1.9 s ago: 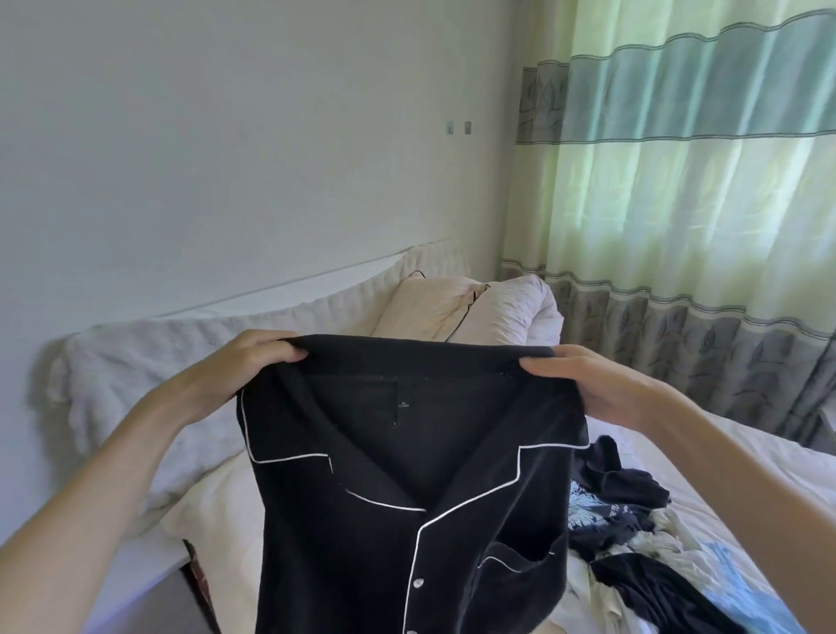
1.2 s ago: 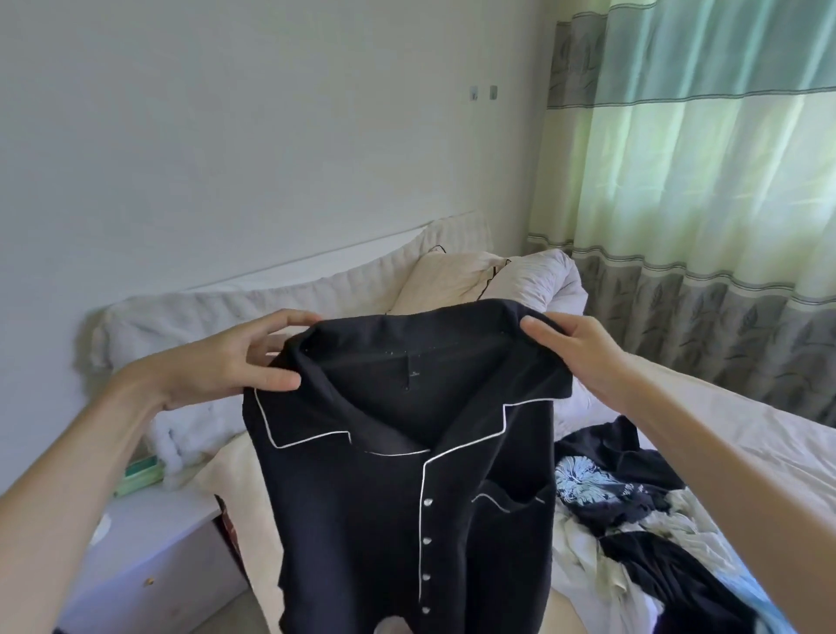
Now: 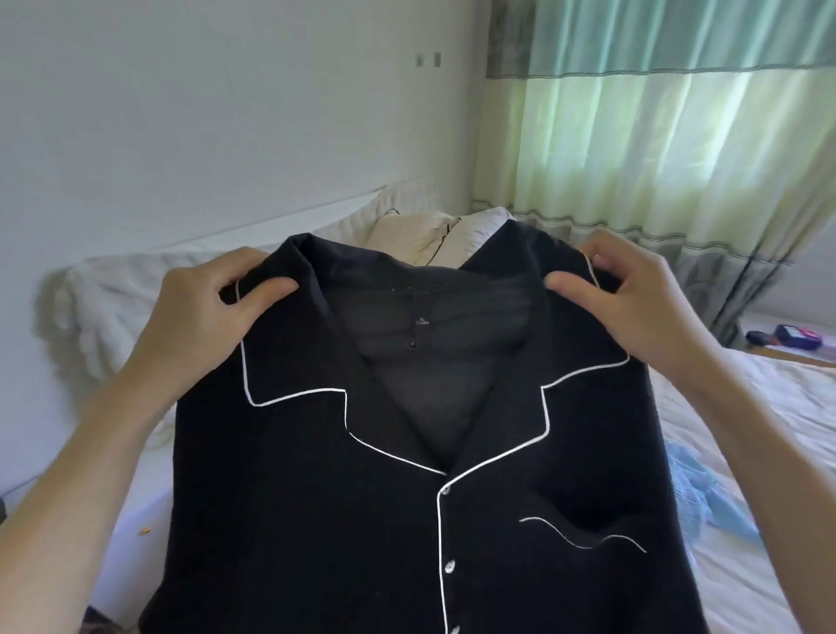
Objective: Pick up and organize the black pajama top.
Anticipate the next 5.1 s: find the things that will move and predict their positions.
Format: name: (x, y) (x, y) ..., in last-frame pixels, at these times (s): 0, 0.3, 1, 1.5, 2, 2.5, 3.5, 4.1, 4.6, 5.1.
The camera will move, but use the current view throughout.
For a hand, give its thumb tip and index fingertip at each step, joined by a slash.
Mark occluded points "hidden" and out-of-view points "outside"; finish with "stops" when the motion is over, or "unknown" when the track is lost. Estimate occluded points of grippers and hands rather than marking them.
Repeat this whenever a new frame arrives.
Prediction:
black pajama top with white piping: (425, 549) (414, 498) (401, 451) (401, 464) (400, 470) (402, 483) (400, 482) (384, 477) stops
left hand: (296, 277)/(302, 276) (331, 310)/(329, 305) (360, 378)/(353, 383) (383, 389)/(377, 398) (380, 391)/(375, 391) (392, 421)/(388, 407) (292, 454)/(294, 440) (296, 470)/(302, 471) (281, 444)/(281, 447) (264, 454)/(250, 460)
right hand: (541, 276)/(576, 283) (472, 320)/(513, 319) (431, 382)/(447, 386) (421, 390)/(431, 397) (427, 386)/(431, 388) (409, 417)/(418, 404) (368, 486)/(372, 465) (352, 487)/(354, 469) stops

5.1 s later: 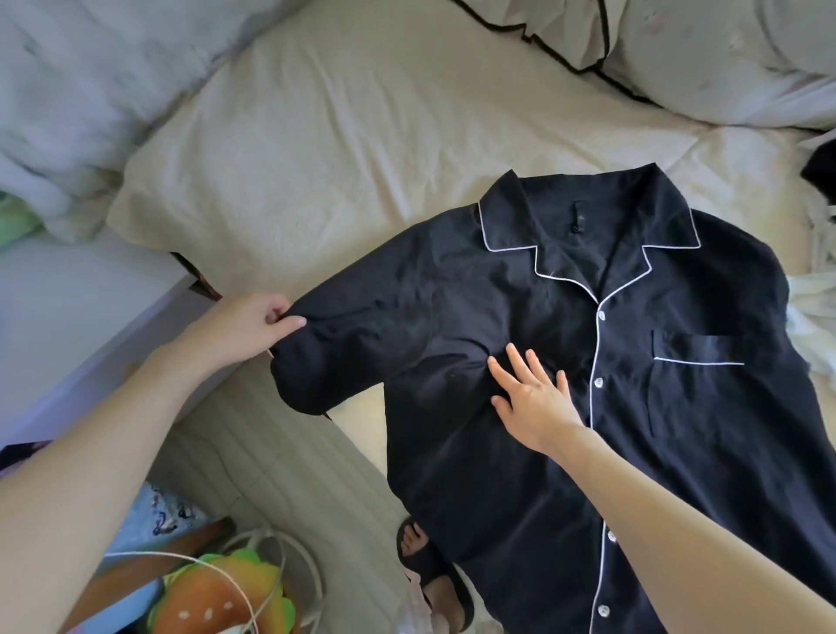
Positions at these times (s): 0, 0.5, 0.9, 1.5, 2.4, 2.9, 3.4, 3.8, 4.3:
black pajama top with white piping: (593, 405) (661, 424) (630, 427) (638, 432) (633, 430) (653, 436) (658, 430) (652, 428) (631, 431)
left hand: (301, 318)/(272, 333) (652, 399)/(654, 352) (452, 416)/(454, 404) (605, 514)/(573, 459) (648, 517)/(613, 500) (680, 511)/(686, 531) (775, 488)/(760, 467) (806, 529)/(803, 497) (607, 536)/(625, 487)
right hand: (494, 393)/(491, 352) (673, 418)/(663, 398) (619, 471)/(620, 429) (724, 493)/(713, 500) outside/(694, 534) outside/(703, 558) (786, 617)/(797, 571) outside/(825, 561) (824, 581)/(829, 580)

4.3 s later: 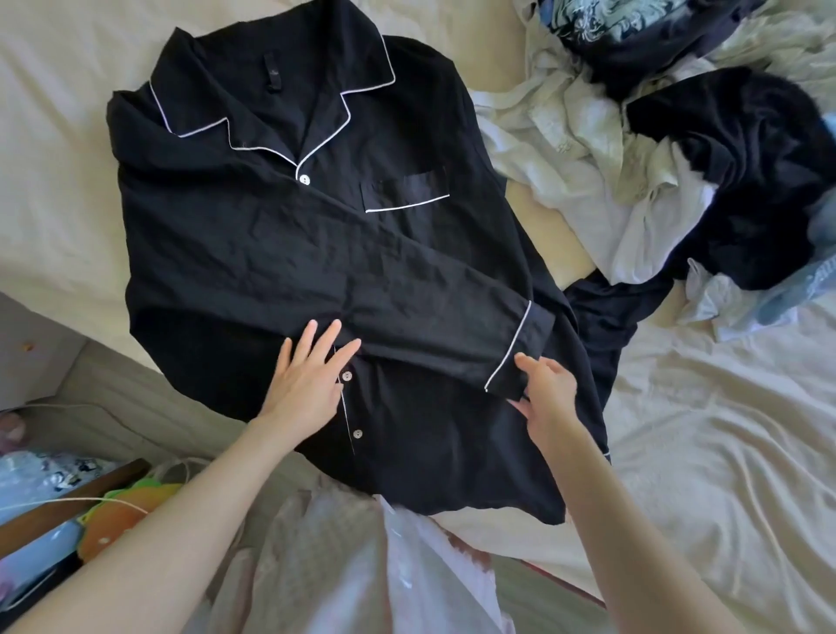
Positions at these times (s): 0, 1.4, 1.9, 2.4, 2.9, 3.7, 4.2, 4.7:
black pajama top with white piping: (346, 281) (268, 251) (260, 255) (281, 257) (273, 274) (304, 278) (316, 279) (334, 279)
left hand: (337, 374)/(354, 331) (119, 284)/(125, 288) (97, 297)/(93, 307) (100, 309)/(116, 297) (79, 268)/(88, 274) (253, 250)/(249, 205) (381, 346)/(387, 304) (386, 332)/(389, 306)
right hand: (513, 359)/(517, 358) (118, 87)/(140, 90) (111, 102)/(136, 89) (151, 135)/(173, 133) (190, 208)/(188, 162) (371, 280)/(389, 249) (571, 380)/(582, 384) (820, 292)/(809, 290)

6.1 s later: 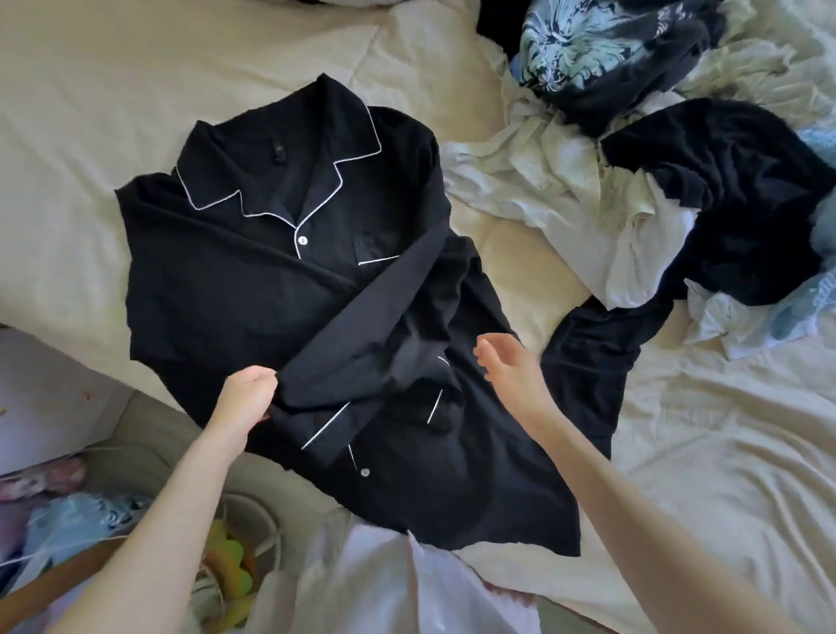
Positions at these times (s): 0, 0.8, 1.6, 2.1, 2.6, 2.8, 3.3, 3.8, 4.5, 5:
black pajama top with white piping: (333, 333) (333, 327) (338, 295) (339, 293) (335, 310) (331, 318) (317, 324) (310, 332) (319, 332) (321, 329)
left hand: (265, 385)/(284, 374) (328, 267)/(334, 262) (429, 139)/(423, 150) (438, 118)/(432, 120) (337, 315)/(320, 293) (306, 380)/(290, 367) (289, 379)/(298, 386) (261, 409)/(265, 413) (243, 413)/(236, 393) (223, 406)/(221, 393)
right hand: (482, 343)/(473, 354) (471, 274)/(470, 274) (489, 225)/(464, 244) (494, 232)/(475, 241) (434, 304)/(439, 310) (411, 335)/(416, 337) (360, 374)/(365, 376) (323, 416)/(333, 407) (406, 407)/(420, 363) (422, 370)/(446, 342)

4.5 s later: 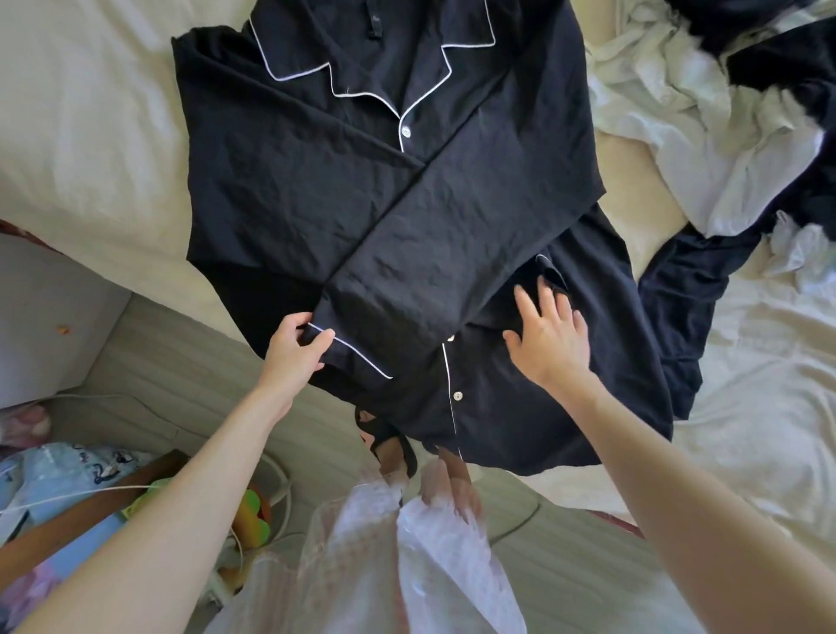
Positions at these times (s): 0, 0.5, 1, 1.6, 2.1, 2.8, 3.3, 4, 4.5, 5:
black pajama top with white piping: (418, 242) (417, 240) (419, 240) (419, 248) (422, 262) (443, 288) (483, 308) (411, 117) (400, 121) (400, 137)
left hand: (328, 329)/(310, 309) (300, 322)/(291, 310) (250, 285)/(216, 276) (333, 446)/(312, 445) (315, 542)/(315, 536) (274, 596)/(282, 575) (196, 529)/(207, 529) outside (212, 2)/outside outside
right hand: (509, 328)/(524, 283) (527, 289)/(547, 264) (492, 356)/(503, 319) (524, 390)/(525, 356) (648, 410)/(656, 433) (679, 459)/(666, 444) (747, 362)/(732, 366) outside outside outside

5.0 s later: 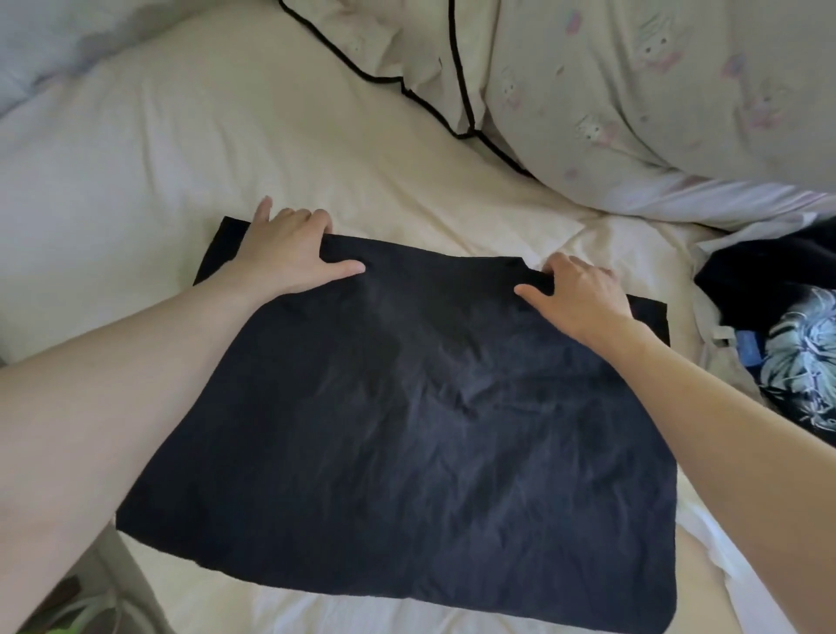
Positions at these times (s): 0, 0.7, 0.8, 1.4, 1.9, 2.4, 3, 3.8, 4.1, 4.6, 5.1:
black pajama top with white piping: (411, 425) (410, 430) (410, 425) (409, 427) (411, 418) (404, 422) (405, 422) (411, 416) (419, 411) (420, 423) (543, 481)
left hand: (364, 257)/(325, 230) (343, 221)/(374, 234) (358, 204)/(376, 179) (221, 242)/(240, 271) (250, 230)/(242, 232) (232, 227)/(207, 226) (206, 242)/(194, 244) (188, 384)/(170, 350) (144, 493)/(150, 508) (118, 508)/(114, 505) (667, 559)/(671, 524)
right hand: (517, 278)/(545, 264) (524, 294)/(466, 258) (520, 257)/(482, 219) (587, 314)/(609, 294) (630, 289)/(606, 313) (671, 305)/(655, 318) (699, 301)/(691, 300) (555, 428)/(574, 386) (366, 530)/(380, 476) (363, 516)/(373, 462) (750, 523)/(671, 507)

